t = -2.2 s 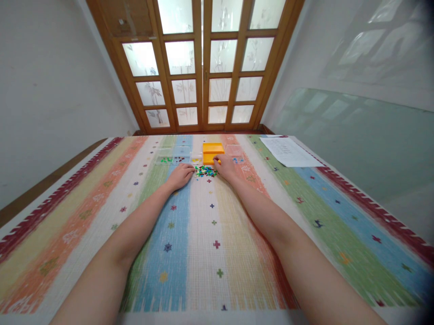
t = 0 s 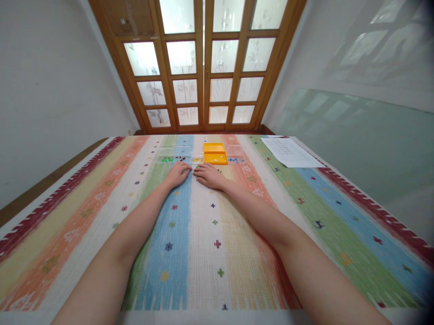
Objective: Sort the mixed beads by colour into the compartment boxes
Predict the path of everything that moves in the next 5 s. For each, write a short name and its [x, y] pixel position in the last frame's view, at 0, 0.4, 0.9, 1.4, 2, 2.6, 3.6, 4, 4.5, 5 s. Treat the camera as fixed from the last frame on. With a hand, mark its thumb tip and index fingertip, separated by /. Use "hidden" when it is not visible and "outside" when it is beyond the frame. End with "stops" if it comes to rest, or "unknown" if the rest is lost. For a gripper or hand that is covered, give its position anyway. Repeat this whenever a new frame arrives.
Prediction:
small blue bead: hidden hidden [206, 159] [220, 156] [230, 158] hidden hidden hidden hidden hidden
right hand: [197, 179]/[192, 176] [197, 177]/[192, 176] [207, 163]/[203, 161] [221, 155]/[217, 158] [234, 152]/[230, 155] [234, 152]/[231, 156] [217, 159]/[215, 160] [197, 175]/[193, 172] [195, 180]/[189, 178] [205, 166]/[200, 162]

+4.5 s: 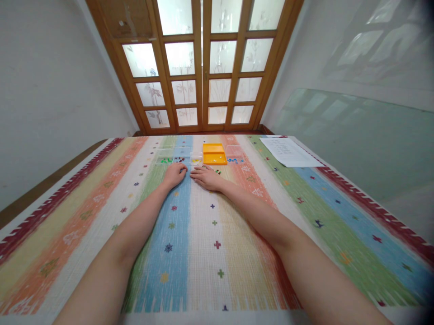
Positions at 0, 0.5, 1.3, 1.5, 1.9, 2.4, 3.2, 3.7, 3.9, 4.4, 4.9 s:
left hand: [186, 170]/[188, 172] [186, 170]/[188, 172] [195, 176]/[200, 169] stops
right hand: [194, 180]/[188, 178] [204, 167]/[199, 162] [214, 161]/[212, 161] stops

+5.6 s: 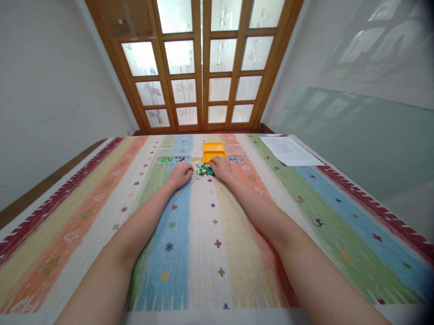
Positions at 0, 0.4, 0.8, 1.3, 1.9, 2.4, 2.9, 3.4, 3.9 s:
small green bead: [192, 169] [191, 167] [189, 166] [176, 165] [168, 162] hidden hidden hidden hidden
left hand: [191, 172]/[194, 172] [190, 171]/[193, 170] [188, 169]/[192, 168] [179, 163]/[183, 161] [165, 162]/[168, 158] [167, 161]/[168, 155] [172, 163]/[175, 159] [180, 166]/[184, 165] [185, 169]/[189, 170]
right hand: [212, 163]/[210, 164] [212, 163]/[210, 164] [212, 163]/[210, 164] [212, 163]/[210, 164] [212, 163]/[210, 163] [211, 163]/[210, 163] [201, 173]/[197, 171] [198, 178]/[195, 179] [214, 160]/[211, 159]

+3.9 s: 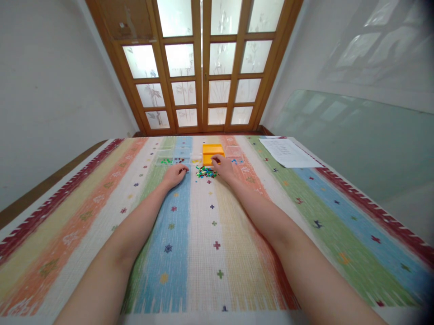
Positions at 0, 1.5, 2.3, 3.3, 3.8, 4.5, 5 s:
small blue bead: hidden [202, 168] [216, 158] [234, 153] hidden hidden hidden
left hand: [185, 171]/[189, 171] [187, 172]/[190, 173] [187, 172]/[190, 173] [191, 174]/[193, 175] [195, 177]/[201, 174] [193, 176]/[198, 175] [190, 175]/[192, 175]
right hand: [213, 161]/[210, 160] [203, 170]/[200, 170] [217, 158]/[216, 159] [237, 154]/[234, 151] [225, 157]/[221, 156] [213, 164]/[209, 164] [208, 168]/[205, 168]

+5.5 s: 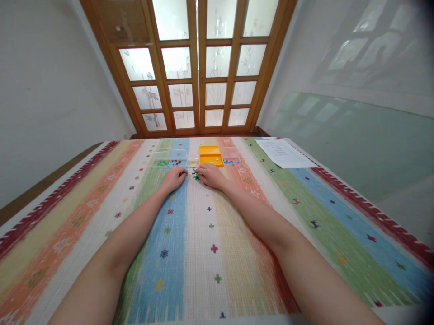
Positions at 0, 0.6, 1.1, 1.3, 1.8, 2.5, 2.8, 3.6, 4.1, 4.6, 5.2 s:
small blue bead: hidden [193, 175] [200, 168] [211, 159] [218, 155] hidden hidden hidden hidden hidden hidden
right hand: [198, 176]/[195, 175] [195, 180]/[193, 181] [201, 170]/[199, 170] [213, 162]/[210, 162] [221, 159]/[217, 154] [204, 168]/[202, 168] [204, 169]/[201, 169] stops

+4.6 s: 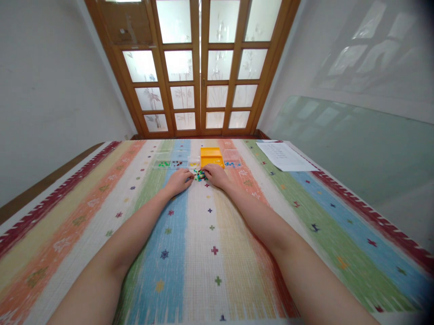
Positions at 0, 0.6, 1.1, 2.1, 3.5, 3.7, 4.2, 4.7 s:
small white bead: hidden hidden hidden [196, 170] [214, 162] hidden hidden hidden
left hand: [192, 180]/[195, 180] [192, 181]/[194, 181] [191, 181]/[193, 181] [197, 174]/[195, 170] [194, 181]/[198, 181] stops
right hand: [205, 172]/[201, 172] [204, 173]/[201, 172] [201, 175]/[199, 175] [198, 175]/[198, 175] [215, 163]/[213, 163] [209, 166]/[208, 168] [205, 170]/[204, 171] [205, 171]/[203, 172]

